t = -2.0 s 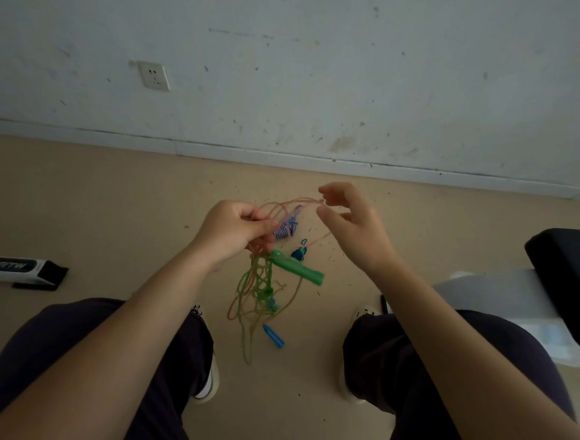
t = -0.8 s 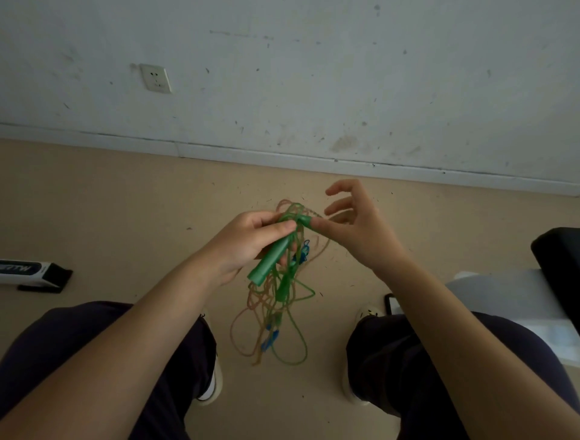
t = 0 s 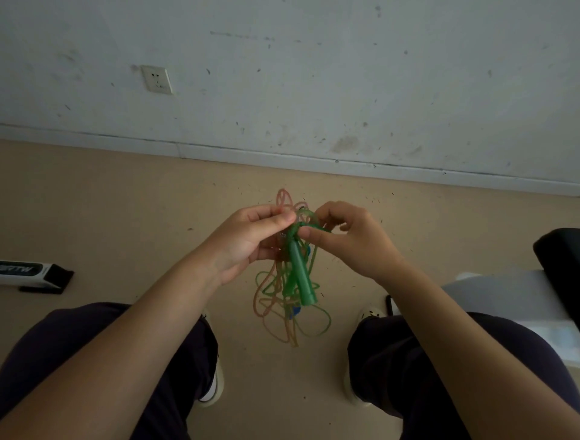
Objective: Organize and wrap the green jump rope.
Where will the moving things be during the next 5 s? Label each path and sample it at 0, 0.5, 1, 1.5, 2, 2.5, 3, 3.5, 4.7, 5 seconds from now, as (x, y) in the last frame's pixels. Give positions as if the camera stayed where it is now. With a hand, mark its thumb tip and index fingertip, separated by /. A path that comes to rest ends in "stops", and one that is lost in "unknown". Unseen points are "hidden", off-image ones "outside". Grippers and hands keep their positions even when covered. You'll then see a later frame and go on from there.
green jump rope: (296, 263) (299, 253) (302, 233) (305, 252) (295, 256) (285, 254) (287, 244) (290, 259) (279, 220) (281, 220)
tangled orange jump ropes with blue and green handles: (282, 277) (283, 285) (291, 267) (297, 335) (293, 317) (295, 322) (288, 318) (286, 318) (284, 327) (284, 327)
left hand: (294, 217)/(302, 221) (291, 220)/(294, 226) (274, 215)/(270, 217) (314, 239)/(309, 245) (306, 252)/(299, 265) (301, 248)/(298, 255) (297, 247)/(293, 248) (298, 227)/(303, 238) (291, 203)/(288, 215) (294, 214)/(286, 218)
right hand: (299, 232)/(309, 230) (298, 236)/(310, 239) (329, 216)/(331, 226) (312, 250)/(313, 249) (306, 249)/(310, 234) (307, 239)/(307, 236) (310, 232)/(315, 219) (305, 238)/(305, 239) (290, 272)/(285, 270) (312, 232)/(304, 234)

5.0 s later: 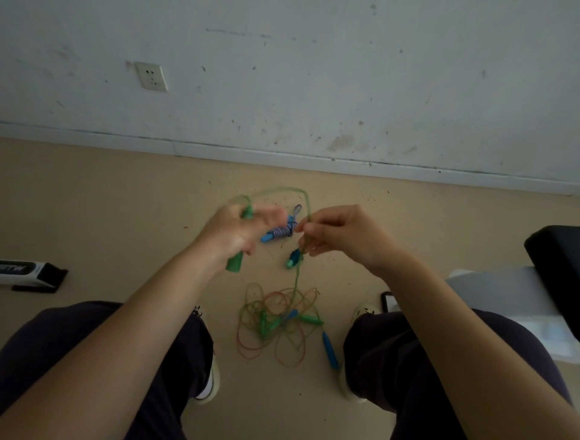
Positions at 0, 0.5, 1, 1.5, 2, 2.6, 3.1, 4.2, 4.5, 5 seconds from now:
green jump rope: (276, 218) (283, 233) (268, 252) (252, 243) (257, 249) (259, 253) (268, 230) (264, 260) (264, 242) (265, 257)
tangled orange jump ropes with blue and green handles: (279, 324) (282, 319) (280, 318) (278, 318) (274, 318) (251, 319) (238, 300) (265, 314) (248, 300) (264, 301)
left hand: (289, 211)/(282, 215) (273, 236)/(269, 241) (297, 242)/(299, 248) (280, 225)/(273, 241) (263, 221)/(259, 239) (298, 231)/(294, 244) (261, 217)/(260, 227) (291, 231)/(291, 241) (282, 231)/(284, 241) (291, 241)/(293, 245)
right hand: (307, 229)/(299, 231) (347, 207)/(338, 212) (284, 253)/(296, 240) (303, 237)/(308, 219) (303, 220)/(306, 228) (274, 257)/(281, 229) (352, 193)/(351, 188) (295, 232)/(294, 231) (326, 203)/(325, 204) (285, 249)/(289, 229)

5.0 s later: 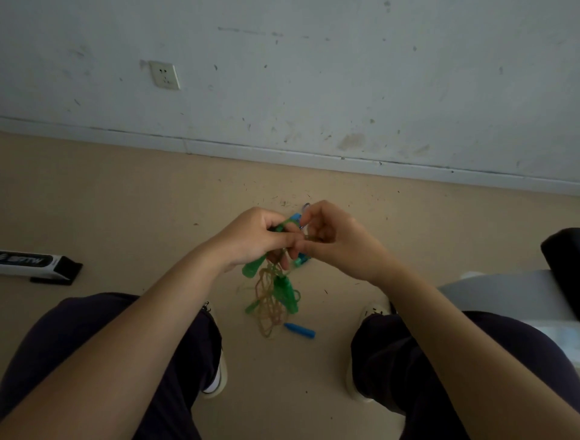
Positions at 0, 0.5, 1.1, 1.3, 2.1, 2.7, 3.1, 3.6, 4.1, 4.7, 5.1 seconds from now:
green jump rope: (274, 254) (285, 251) (287, 267) (285, 268) (285, 262) (292, 267) (293, 256) (298, 265) (296, 261) (293, 272) (289, 248)
tangled orange jump ropes with blue and green handles: (273, 298) (262, 293) (267, 310) (264, 309) (273, 313) (273, 308) (263, 292) (274, 296) (270, 284) (292, 286) (311, 257)
left hand: (300, 239)/(302, 243) (283, 240)/(279, 247) (311, 241)/(311, 239) (296, 255)/(291, 261) (296, 242)/(291, 243) (303, 252)/(300, 248) (280, 236)/(274, 245) (301, 254)/(297, 249) (285, 241)/(278, 241) (288, 237)/(290, 237) (276, 197)/(276, 214)
right hand: (294, 247)/(298, 227) (367, 188)/(364, 191) (297, 242)/(311, 230) (323, 227)/(325, 230) (311, 229)/(316, 233) (303, 245)/(310, 245) (337, 211)/(338, 213) (305, 237)/(307, 241) (341, 206)/(333, 212) (310, 246)/(318, 248) (333, 217)/(335, 221)

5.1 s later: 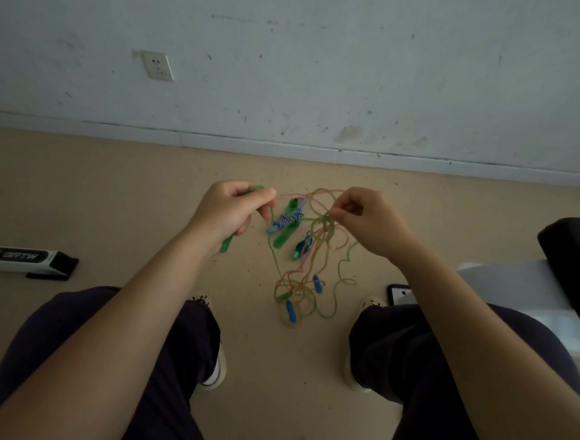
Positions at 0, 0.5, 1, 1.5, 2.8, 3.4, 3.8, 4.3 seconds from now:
green jump rope: (285, 240) (288, 255) (292, 242) (292, 232) (293, 234) (306, 249) (297, 254) (291, 234)
tangled orange jump ropes with blue and green handles: (307, 249) (295, 263) (287, 255) (279, 252) (289, 238) (313, 254) (307, 274) (282, 225)
left hand: (271, 189)/(272, 206) (311, 232)/(304, 226) (290, 206)/(287, 208) (273, 192)/(270, 206) (266, 191)/(266, 201) (288, 212)/(283, 220) (305, 234)/(304, 225) (248, 184)/(241, 195)
right hand: (329, 209)/(332, 213) (312, 228)/(317, 223) (318, 214)/(326, 210) (328, 197)/(340, 203) (341, 195)/(348, 197) (311, 225)/(328, 225) (298, 235)/(315, 235) (358, 185)/(359, 187)

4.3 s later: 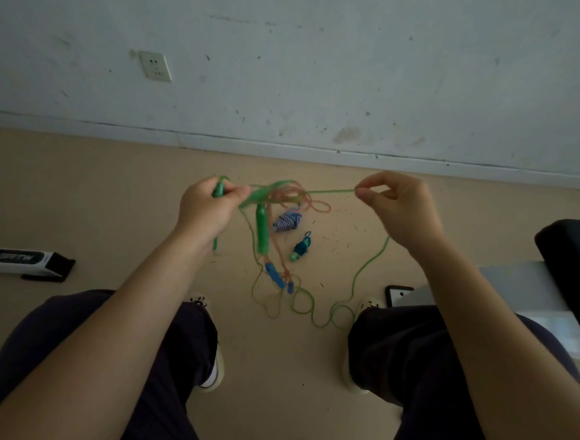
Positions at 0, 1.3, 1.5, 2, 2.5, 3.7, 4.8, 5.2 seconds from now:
green jump rope: (290, 236) (292, 263) (291, 250) (285, 255) (290, 247) (292, 265) (289, 264) (286, 257)
tangled orange jump ropes with blue and green handles: (281, 227) (290, 261) (280, 246) (284, 248) (284, 244) (294, 272) (299, 263) (291, 255)
left hand: (247, 185)/(240, 196) (302, 230)/(296, 227) (280, 203)/(274, 209) (295, 208)/(286, 219) (281, 197)/(269, 218) (293, 243)/(304, 230) (294, 227)/(284, 230) (297, 226)/(286, 229)
right hand: (356, 187)/(357, 188) (312, 220)/(308, 217) (327, 205)/(326, 203) (298, 230)/(307, 224) (320, 210)/(322, 215) (309, 235)/(304, 232) (296, 232)/(312, 234) (309, 217)/(311, 223)

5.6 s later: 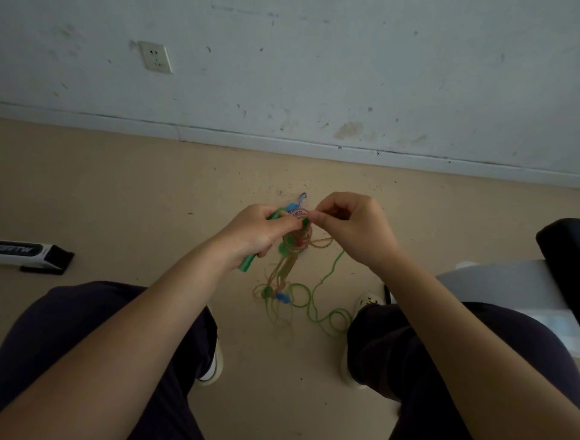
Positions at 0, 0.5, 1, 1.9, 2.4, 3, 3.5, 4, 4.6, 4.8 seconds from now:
tangled orange jump ropes with blue and green handles: (292, 252) (294, 252) (282, 253) (293, 253) (295, 242) (290, 238) (300, 239) (289, 239) (298, 240) (293, 241)
left hand: (302, 219)/(295, 230) (299, 217)/(288, 228) (297, 215)/(292, 223) (300, 214)/(299, 217) (298, 209)/(294, 210) (302, 214)/(294, 207) (311, 204)/(297, 196) (301, 199)/(298, 201) (300, 196)/(292, 201) (303, 203)/(294, 202)
right hand: (308, 213)/(312, 219) (304, 226)/(311, 216) (301, 223)/(317, 214) (306, 221)/(318, 209) (307, 217)/(311, 197) (309, 211)/(308, 204) (310, 201)/(310, 200) (302, 208)/(305, 198) (308, 210)/(309, 202) (309, 202)/(318, 204)

